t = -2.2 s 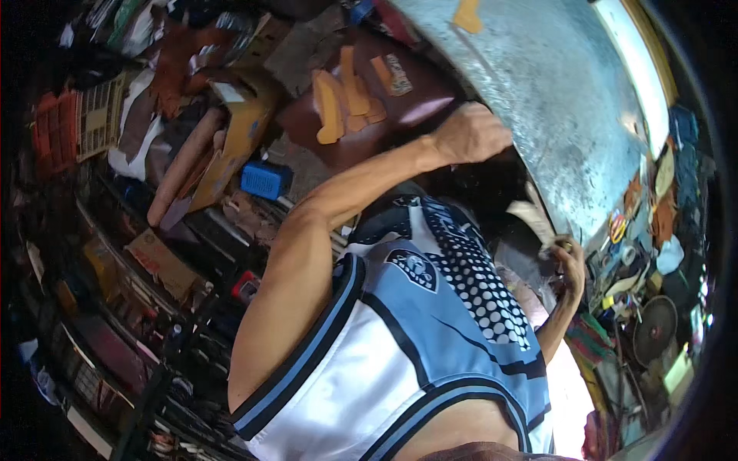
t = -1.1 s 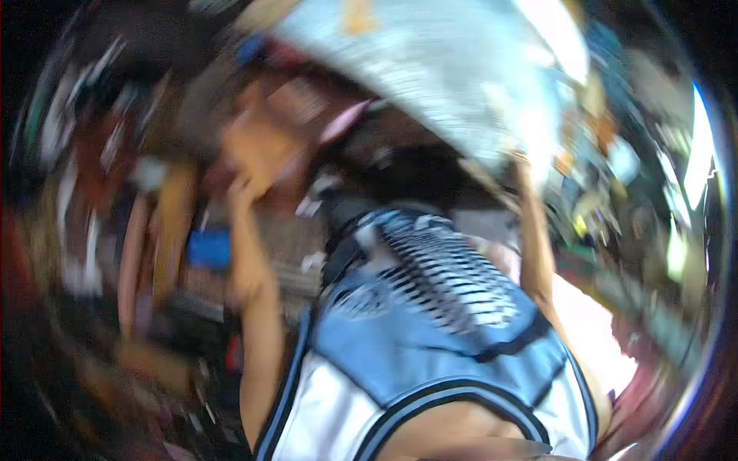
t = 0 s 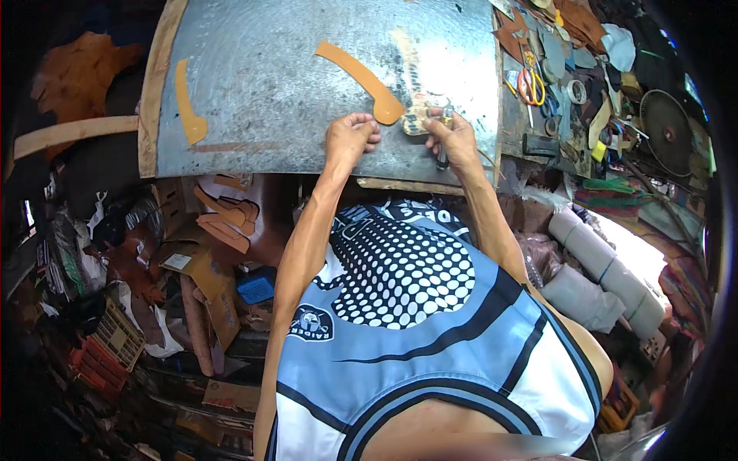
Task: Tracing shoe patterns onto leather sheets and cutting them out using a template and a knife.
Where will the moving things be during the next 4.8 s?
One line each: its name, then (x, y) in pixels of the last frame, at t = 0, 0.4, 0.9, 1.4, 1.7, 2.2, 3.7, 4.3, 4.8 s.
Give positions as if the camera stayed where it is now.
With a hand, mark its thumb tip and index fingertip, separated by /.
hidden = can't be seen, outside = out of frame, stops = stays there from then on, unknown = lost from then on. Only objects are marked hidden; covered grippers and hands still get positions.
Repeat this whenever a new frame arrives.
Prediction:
curved printed cardboard template: (412, 81) (375, 72) (377, 75) (377, 75) (373, 74) (375, 76) (370, 78) (370, 81) (372, 84)
small cutting knife: (444, 141) (418, 90) (415, 98) (414, 101) (412, 102) (414, 104) (420, 107) (376, 53) (351, 52)
left hand: (376, 123)/(375, 122) (374, 90)/(347, 63) (377, 88)/(346, 58) (382, 92)/(349, 59) stops
right hand: (428, 120)/(430, 114) (407, 102)/(407, 96) (409, 106)/(408, 92) (409, 108)/(406, 92) (409, 110)/(404, 94) (411, 111)/(404, 95) (414, 116)/(410, 105) (383, 64)/(376, 45) (357, 52)/(346, 42)

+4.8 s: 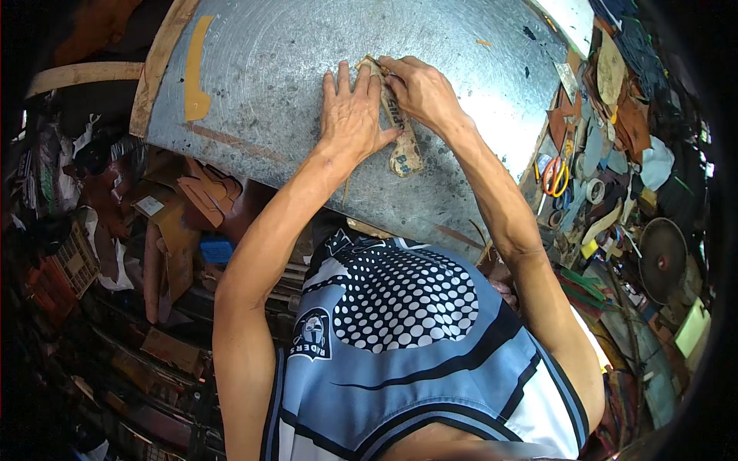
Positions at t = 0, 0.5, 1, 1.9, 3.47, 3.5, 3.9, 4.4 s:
curved printed cardboard template: (395, 118) (391, 118) (390, 117) (385, 116) (388, 145) (388, 146) (392, 157) (386, 106)
small cutting knife: (385, 74) (380, 76) (394, 98) (416, 164) (371, 95) (370, 94) (371, 97) (381, 119)
left hand: (394, 130)/(373, 74) (390, 131)/(371, 75) (389, 132)/(369, 77) (392, 131)/(362, 76) (354, 77)/(375, 71) (355, 76)/(377, 68) (356, 81)/(378, 74) (373, 98)/(376, 88)
right hand: (392, 77)/(384, 60) (389, 77)/(381, 61) (403, 100)/(395, 84) (415, 172)/(419, 153) (383, 115)/(381, 97) (381, 112)/(379, 94) (380, 106)/(377, 93) unknown

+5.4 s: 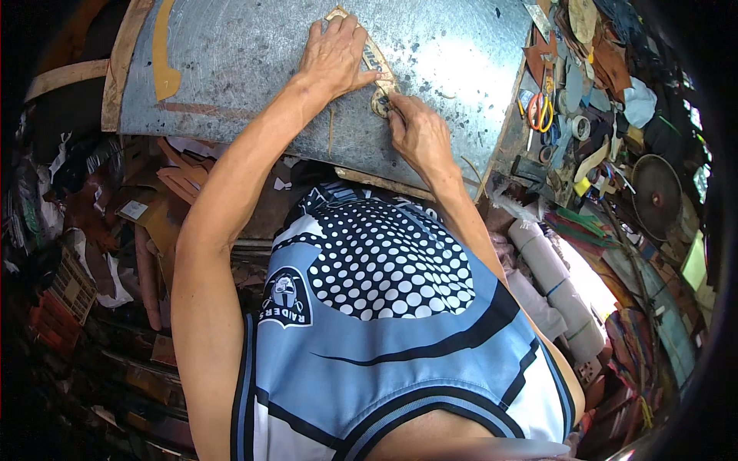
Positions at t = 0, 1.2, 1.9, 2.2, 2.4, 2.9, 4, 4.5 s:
small cutting knife: (389, 106) (373, 125) (368, 12) (351, 2) (350, 3) (344, 9) (415, 34) (421, 103)
left hand: (376, 74)/(359, 29) (380, 72)/(370, 32) (383, 73)/(364, 44) (380, 78)/(362, 45) (381, 78)/(360, 44) (378, 80)/(357, 42) (357, 50)/(351, 23) (343, 43)/(344, 11)
right hand: (395, 113)/(392, 97) (368, 122)/(381, 108) (382, 17)/(376, 5) (347, 10)/(337, 5) (346, 11)/(337, 7) (348, 10)/(337, 6) (393, 39)/(407, 25) (400, 110)/(410, 104)

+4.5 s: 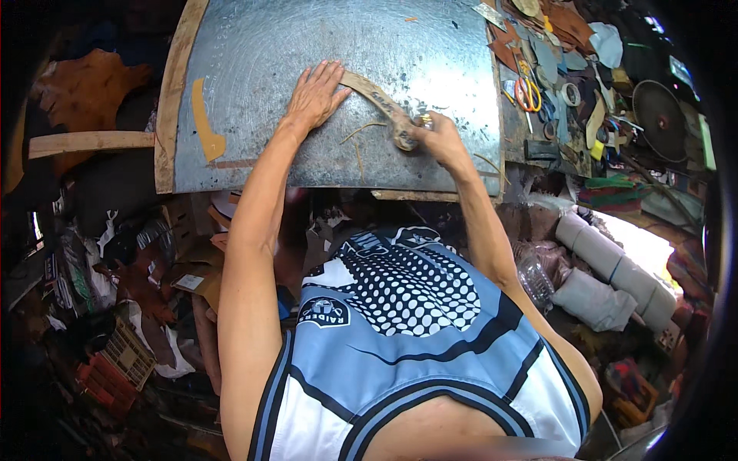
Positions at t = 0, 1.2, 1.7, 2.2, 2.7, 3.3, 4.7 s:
curved printed cardboard template: (383, 101) (579, 154) (394, 62) (289, 95) (176, 51) (209, 108) hidden
small cutting knife: (426, 121) (556, 224) (442, 154) (352, 153) (245, 91) (256, 119) (384, 142)
curved tan leather piece: hidden (551, 177) (377, 79) (295, 131) (193, 105) (211, 121) hidden
curved tan leather piece: (204, 122) (204, 122) (204, 122) (193, 118) (198, 118) (207, 135) (167, 158)
left hand: (347, 92)/(339, 66) (488, 214)/(498, 191) (398, 153)/(415, 142) (225, 131)/(204, 139) (200, 136)/(207, 139) (212, 139)/(221, 133) (245, 254)/(242, 250)
right hand: (410, 132)/(418, 126) (546, 216)/(553, 209) (427, 134)/(428, 121) (327, 140)/(331, 131) (213, 93)/(221, 82) (235, 123)/(235, 120) (358, 161)/(370, 135)

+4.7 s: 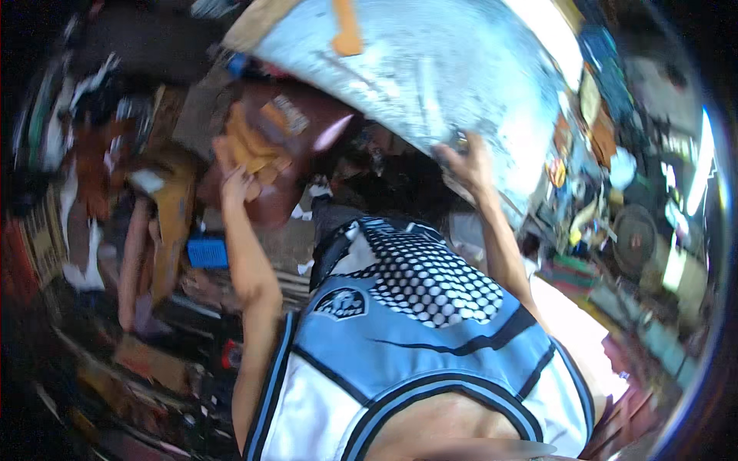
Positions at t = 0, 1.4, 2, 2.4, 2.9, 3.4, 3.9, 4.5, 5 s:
small cutting knife: (460, 141) (450, 143) (435, 150) (432, 153) (431, 156) (429, 158) (429, 160) (421, 160) (411, 72)
angled tan leather piece: (240, 150) (404, 134) (399, 140) hidden hidden hidden hidden hidden hidden
gray angled template with blue lettering: (431, 109) (405, 111) (399, 112) (396, 108) (394, 109) (392, 111) (392, 112) (399, 126) hidden
left hand: (222, 183)/(219, 178) (392, 107)/(389, 65) (385, 106)/(386, 60) stops
right hand: (429, 143)/(447, 128) (436, 146)/(435, 143) (428, 157)/(431, 138) (426, 159)/(430, 141) (425, 161)/(428, 143) (423, 162)/(427, 144) (423, 164)/(426, 147) (423, 168)/(423, 147) (406, 89)/(409, 71)

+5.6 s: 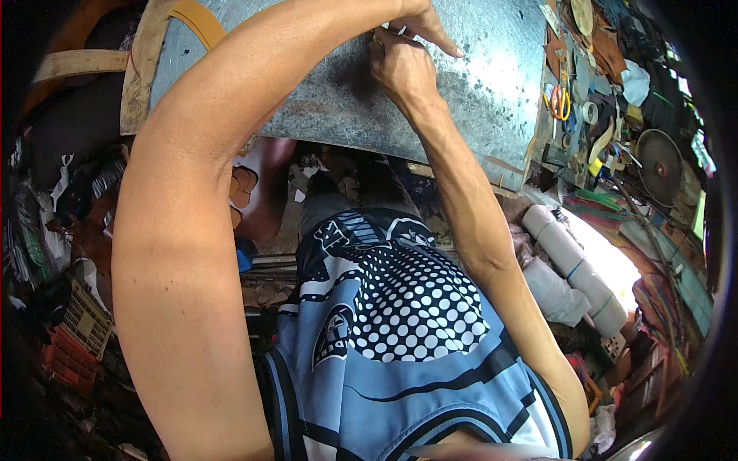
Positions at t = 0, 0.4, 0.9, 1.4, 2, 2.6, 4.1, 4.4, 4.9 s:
small cutting knife: (378, 39) (382, 49) (385, 65) (386, 83) (394, 113) (400, 128) (413, 132) (421, 130) (433, 128)
gray angled template with blue lettering: hidden hidden hidden hidden (384, 87) (389, 99) (382, 89) (375, 85) (354, 65)
left hand: (413, 41)/(399, 33) (400, 38)/(393, 29) (383, 35)/(384, 28) (371, 48)/(371, 36) (381, 73)/(374, 53) (372, 80)/(370, 65) (381, 99)/(379, 61) (378, 98)/(374, 64) (379, 109)/(393, 100)
right hand: (375, 48)/(377, 33) (381, 58)/(380, 41) (389, 73)/(383, 55) (394, 93)/(390, 76) (407, 125)/(399, 109) (412, 141)/(405, 124) (421, 148)/(399, 124) (398, 189)/(372, 168) (433, 141)/(432, 121)

